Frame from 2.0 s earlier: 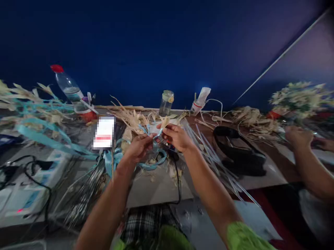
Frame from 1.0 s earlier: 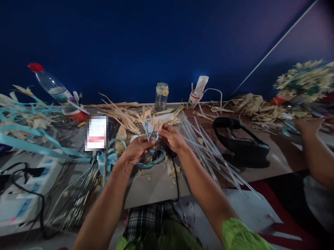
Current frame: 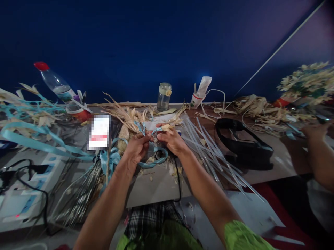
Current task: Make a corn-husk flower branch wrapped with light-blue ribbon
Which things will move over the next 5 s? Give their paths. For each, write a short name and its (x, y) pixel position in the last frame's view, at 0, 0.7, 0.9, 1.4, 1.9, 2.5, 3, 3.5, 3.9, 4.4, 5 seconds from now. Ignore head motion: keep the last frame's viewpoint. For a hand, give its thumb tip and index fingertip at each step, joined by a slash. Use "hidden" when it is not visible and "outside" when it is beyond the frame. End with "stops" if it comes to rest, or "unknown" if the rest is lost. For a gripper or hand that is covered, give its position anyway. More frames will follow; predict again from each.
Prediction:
corn-husk flower branch: (147, 131) (151, 132) (151, 132) (153, 131) (152, 131) (151, 130) (150, 131) (152, 132) (152, 132) (153, 134) (145, 132)
left hand: (155, 134)/(153, 134) (160, 139)/(158, 138) (160, 139)/(158, 139) (162, 141)/(160, 140) (163, 141)/(159, 141) (159, 138)/(157, 138) (162, 140)/(158, 139) (161, 140)/(160, 137) (161, 140)/(161, 135) (163, 141)/(160, 136) (154, 138)/(153, 132)
right hand: (158, 135)/(159, 127) (163, 129)/(163, 129) (165, 125)/(164, 128) (165, 129)/(162, 125) (157, 134)/(160, 129) (165, 130)/(164, 125) (159, 129)/(164, 131) (163, 128)/(161, 129) (163, 127)/(160, 129) (161, 130)/(158, 130) (171, 125)/(170, 124)

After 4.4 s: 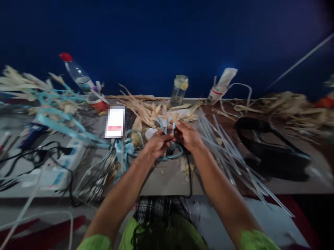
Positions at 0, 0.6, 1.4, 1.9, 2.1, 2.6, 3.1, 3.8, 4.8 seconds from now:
corn-husk flower branch: (165, 128) (157, 125) (156, 124) (154, 124) (153, 123) stops
blue hot glue gun: hidden (184, 135) (185, 132) (199, 130) (192, 130) (188, 133) (184, 134) stops
left hand: (175, 135)/(173, 131) (166, 132)/(165, 126) (165, 132)/(165, 127) (163, 132)/(163, 126) (161, 131)/(160, 125) stops
right hand: (174, 124)/(170, 124) (184, 120)/(183, 119) (178, 133)/(184, 138) (198, 127)/(194, 124) (187, 133)/(185, 127) (180, 138)/(177, 136) (177, 141)/(174, 137) (177, 141)/(174, 133) (177, 141)/(175, 133)

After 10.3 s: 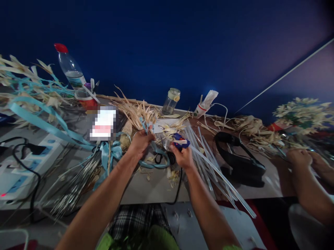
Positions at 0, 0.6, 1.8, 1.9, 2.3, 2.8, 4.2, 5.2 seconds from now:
corn-husk flower branch: (146, 126) (147, 126) (148, 126) (147, 126) (148, 126) (150, 127) (157, 133) (154, 132)
blue hot glue gun: (178, 142) (182, 140) (177, 140) (175, 140) (176, 141) (171, 143) hidden hidden
left hand: (157, 136)/(154, 128) (158, 134)/(153, 131) (161, 136)/(157, 133) (161, 136)/(156, 134) (161, 136)/(156, 134) (163, 138)/(160, 136) (165, 142)/(167, 137) (167, 140)/(165, 136)

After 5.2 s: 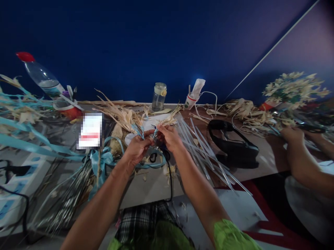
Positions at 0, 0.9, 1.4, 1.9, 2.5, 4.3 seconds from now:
corn-husk flower branch: (142, 133) (144, 134) (144, 134) (145, 134) (139, 138) (136, 140)
left hand: (156, 139)/(154, 135) (154, 140)/(155, 134) (154, 141)/(155, 135) (155, 140)/(156, 132) (154, 137)/(151, 126) (156, 141)/(159, 134)
right hand: (157, 125)/(159, 130) (158, 129)/(158, 129) (158, 130)/(160, 125) (159, 129)/(160, 121) (160, 127)/(163, 121) (159, 129)/(160, 127)

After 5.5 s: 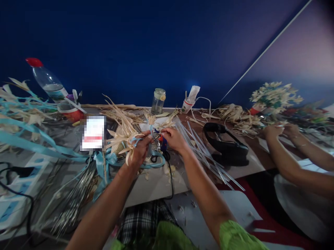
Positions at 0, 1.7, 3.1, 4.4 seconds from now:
corn-husk flower branch: (136, 139) (133, 129) (132, 133) (131, 134)
blue hot glue gun: (163, 142) (177, 130) (164, 139) (169, 136)
left hand: (153, 136)/(151, 132) (151, 136)/(148, 135) (145, 136)/(144, 135) (149, 134)/(145, 135)
right hand: (163, 134)/(159, 133) (174, 127)/(175, 125) (159, 145)/(157, 140) (168, 134)/(166, 134)

